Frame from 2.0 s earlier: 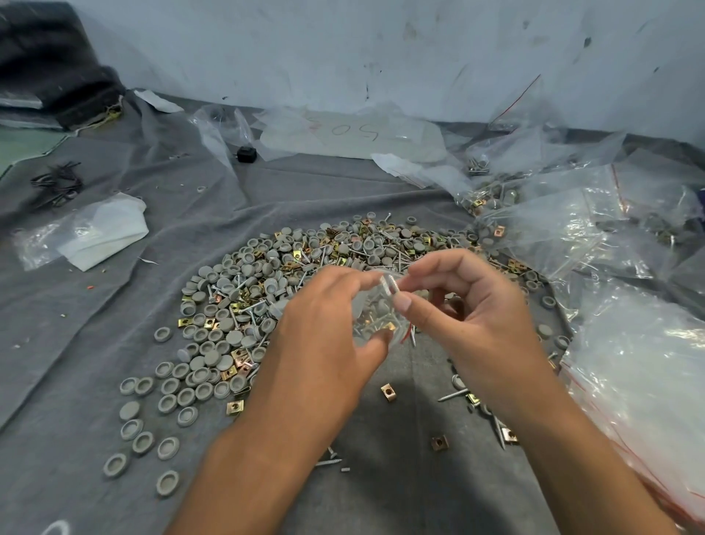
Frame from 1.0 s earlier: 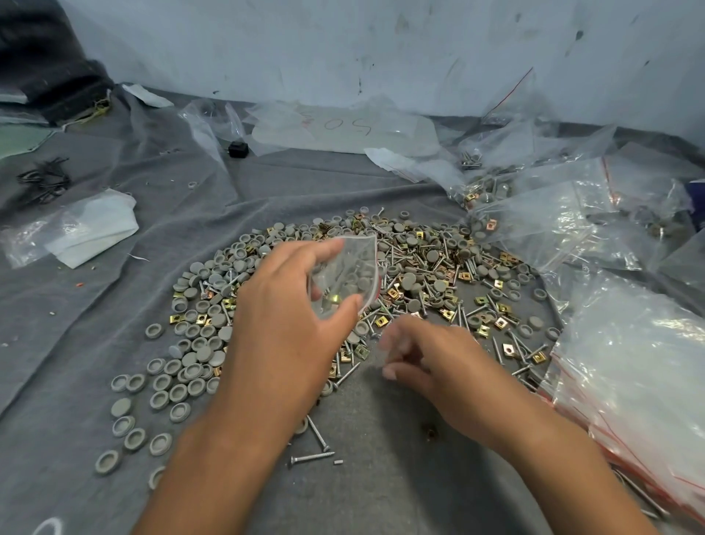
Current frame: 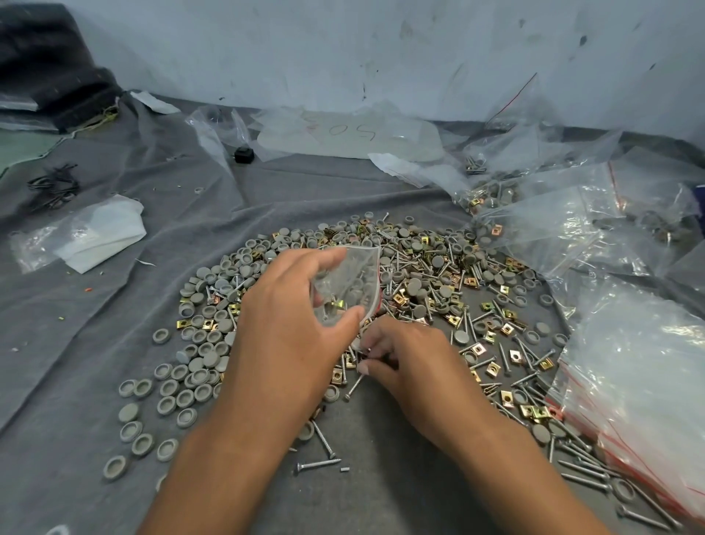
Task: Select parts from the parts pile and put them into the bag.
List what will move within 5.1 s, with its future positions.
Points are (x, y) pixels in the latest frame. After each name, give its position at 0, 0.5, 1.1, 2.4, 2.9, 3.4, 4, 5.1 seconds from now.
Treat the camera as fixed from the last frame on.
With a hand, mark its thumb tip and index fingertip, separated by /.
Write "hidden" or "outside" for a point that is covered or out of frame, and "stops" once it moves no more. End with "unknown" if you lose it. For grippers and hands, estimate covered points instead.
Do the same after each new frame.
clear zip bag with red seal: (348, 285) (352, 291) (340, 282) (382, 312) (361, 289) (365, 304) (363, 290) (350, 285)
small gold clip nut: hidden hidden hidden (388, 306) (362, 294) hidden hidden hidden
left hand: (365, 313)/(350, 249) (370, 315)/(355, 250) (358, 309)/(341, 244) (384, 304)/(386, 308) (361, 290)/(362, 302) (384, 325)/(378, 283) (367, 306)/(369, 263) (358, 310)/(352, 254)
right hand: (356, 360)/(362, 344) (389, 280)/(387, 267) (336, 365)/(335, 361) (399, 307)/(397, 305) (417, 297)/(413, 298) (393, 289)/(394, 282) (426, 461)/(417, 417) (341, 356)/(345, 341)

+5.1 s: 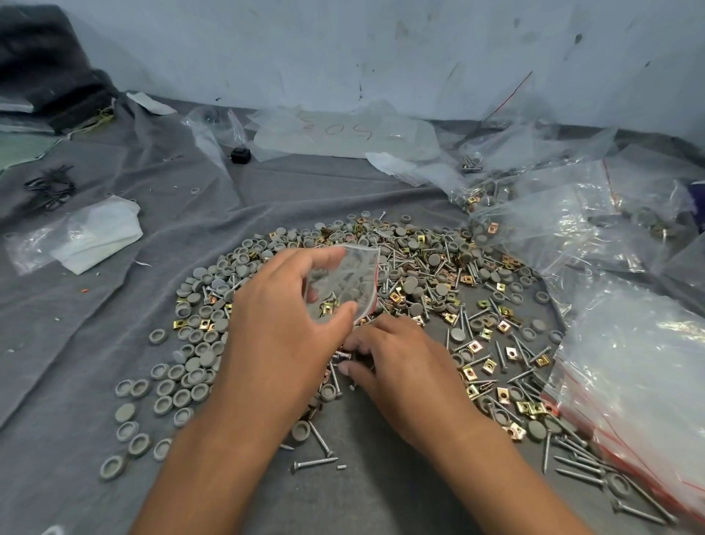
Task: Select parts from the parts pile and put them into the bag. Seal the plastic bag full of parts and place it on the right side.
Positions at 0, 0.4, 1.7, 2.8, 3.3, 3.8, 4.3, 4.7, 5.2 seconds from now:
clear zip bag with red seal: (345, 283) (352, 289) (347, 284) (326, 259) (324, 268) (365, 289) (384, 309) (388, 308) (395, 313)
left hand: (353, 308)/(346, 252) (360, 316)/(356, 258) (359, 308)/(351, 248) (269, 232)/(304, 219) (250, 219)/(290, 216) (333, 247)/(303, 222) (372, 262)/(343, 234) (374, 262)/(342, 230) (393, 276)/(345, 235)
right hand: (337, 354)/(341, 340) (393, 296)/(390, 302) (460, 339)/(452, 327) (473, 346)/(461, 348) (386, 339)/(384, 333) (415, 350)/(409, 357) (442, 266)/(432, 264) (435, 264)/(422, 258) (422, 268)/(421, 264)

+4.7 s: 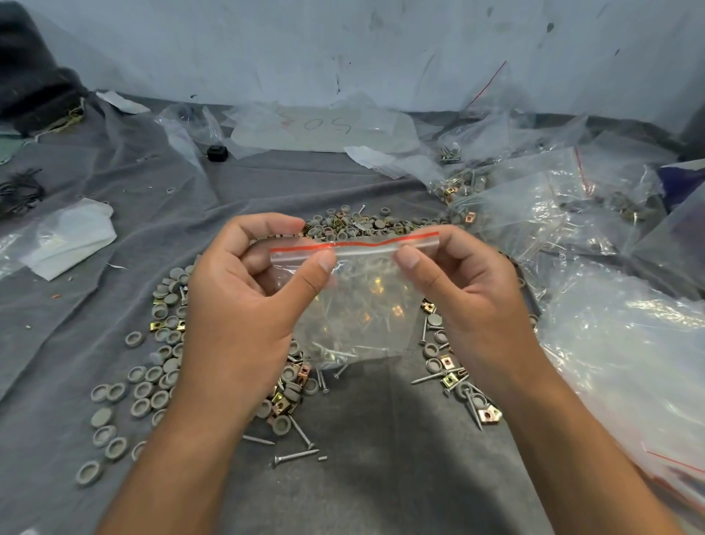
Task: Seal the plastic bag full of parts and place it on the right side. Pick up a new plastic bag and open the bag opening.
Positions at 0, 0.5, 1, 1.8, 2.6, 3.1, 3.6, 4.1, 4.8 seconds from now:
clear zip bag with red seal: (355, 298) (361, 303) (368, 307) (374, 307) (377, 310) (416, 194) (535, 214) stops
left hand: (339, 253)/(306, 222) (358, 265)/(310, 227) (346, 262)/(320, 218) (329, 257)/(348, 215) (348, 279)/(320, 246) (324, 250)/(297, 213) (322, 248)/(308, 218) (352, 259)/(335, 227) (392, 282)/(389, 260)
right hand: (402, 253)/(389, 248) (388, 257)/(386, 253) (391, 257)/(429, 223) (404, 261)/(409, 210) (393, 273)/(420, 243) (431, 111)/(443, 93) (575, 306)/(591, 288) (628, 401)/(622, 373) (434, 265)/(428, 238)

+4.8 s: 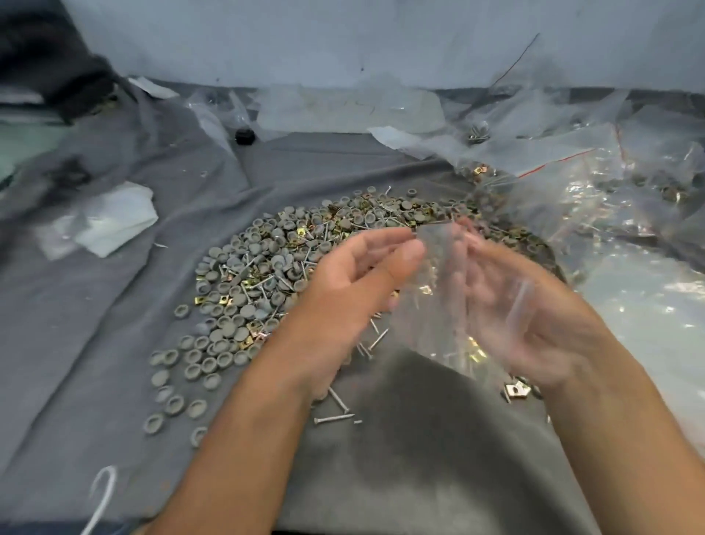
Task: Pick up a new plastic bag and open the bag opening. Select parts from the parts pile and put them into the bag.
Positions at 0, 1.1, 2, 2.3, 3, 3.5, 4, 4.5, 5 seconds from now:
clear zip bag with thin red line: (452, 300) (389, 307) (320, 239) (290, 231) (365, 277) (362, 276) (372, 281) (375, 279) (367, 266)
left hand: (422, 260)/(417, 240) (413, 288)/(382, 288) (273, 238)/(301, 220) (265, 238)/(268, 197) (344, 298)/(361, 259) (364, 288)/(365, 263) (388, 301)/(376, 264) (393, 297)/(380, 254) (375, 284)/(367, 238)
right hand: (462, 244)/(456, 218) (386, 288)/(393, 254) (358, 248)/(356, 223) (348, 284)/(354, 257) (415, 295)/(406, 292) (401, 305)/(396, 300) (388, 290)/(390, 283) (386, 288)/(395, 281) (410, 329)/(402, 304)

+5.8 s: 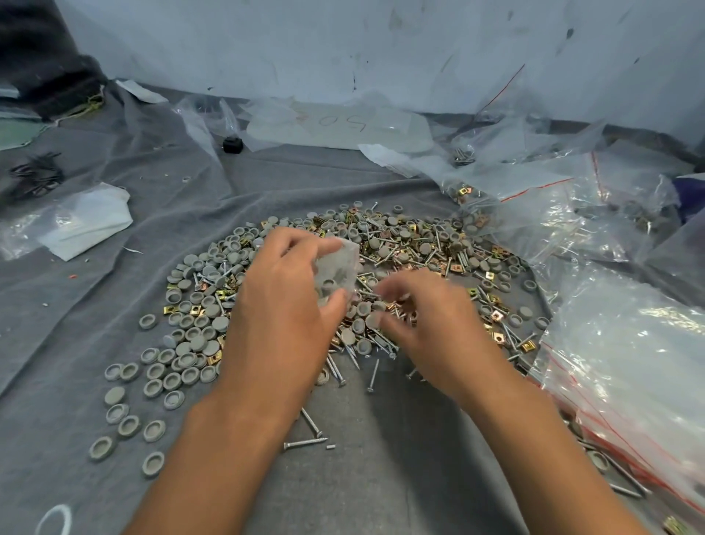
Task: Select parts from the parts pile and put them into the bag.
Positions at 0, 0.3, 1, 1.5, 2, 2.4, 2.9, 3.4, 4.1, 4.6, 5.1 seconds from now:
clear zip bag with thin red line: (337, 268) (337, 267) (346, 277) (356, 285) (362, 284) (334, 265) (329, 264) (334, 268) (346, 276) (336, 271) (338, 272)
grey plastic cap: hidden hidden (394, 307) (380, 270) hidden hidden hidden hidden hidden hidden hidden
left hand: (348, 289)/(340, 238) (344, 288)/(338, 235) (354, 296)/(349, 243) (368, 302)/(365, 250) (377, 302)/(371, 250) (352, 286)/(342, 233) (345, 284)/(336, 232) (347, 289)/(339, 237) (360, 293)/(354, 241) (351, 287)/(344, 234) (350, 293)/(343, 237)
right hand: (371, 309)/(371, 285) (354, 342)/(351, 313) (390, 315)/(387, 306) (372, 279)/(374, 263) (373, 275)/(406, 263) (378, 307)/(380, 296) (347, 324)/(334, 321) (382, 280)/(376, 270) (371, 262)/(370, 254) (360, 318)/(359, 304) (370, 303)/(372, 306)

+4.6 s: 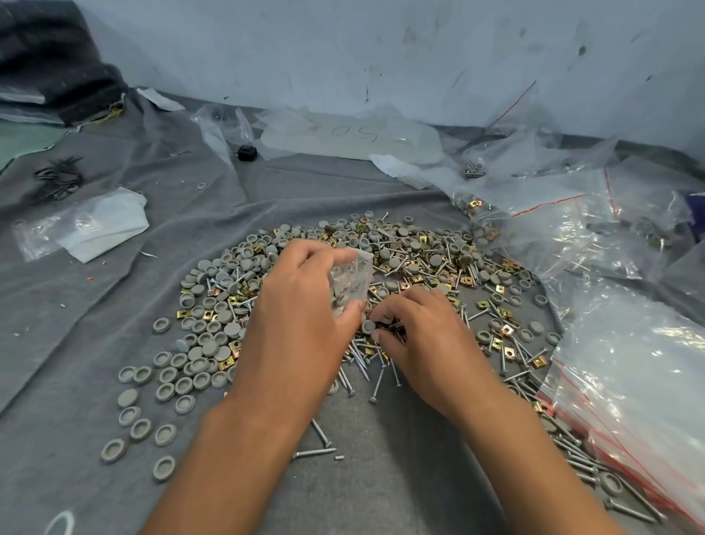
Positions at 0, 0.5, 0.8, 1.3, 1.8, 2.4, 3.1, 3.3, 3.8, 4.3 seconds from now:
clear zip bag with thin red line: (350, 281) (352, 283) (351, 282) (354, 284) (357, 289) (397, 288) (462, 251) (467, 240) (433, 273) (409, 278)
left hand: (364, 298)/(359, 245) (363, 304)/(358, 249) (365, 304)/(359, 248) (368, 308)/(365, 250) (370, 313)/(367, 255) (396, 317)/(405, 270) (391, 361)/(396, 329) (399, 354)/(400, 311) (390, 272)/(397, 271) (396, 309)/(385, 256)
right hand: (371, 328)/(370, 314) (382, 314)/(383, 317) (393, 302)/(391, 301) (366, 332)/(366, 316) (369, 322)/(370, 315) (437, 252)/(381, 291) (508, 205)/(482, 175) (541, 201)/(512, 167) (461, 250)/(420, 254) (427, 254)/(385, 261)

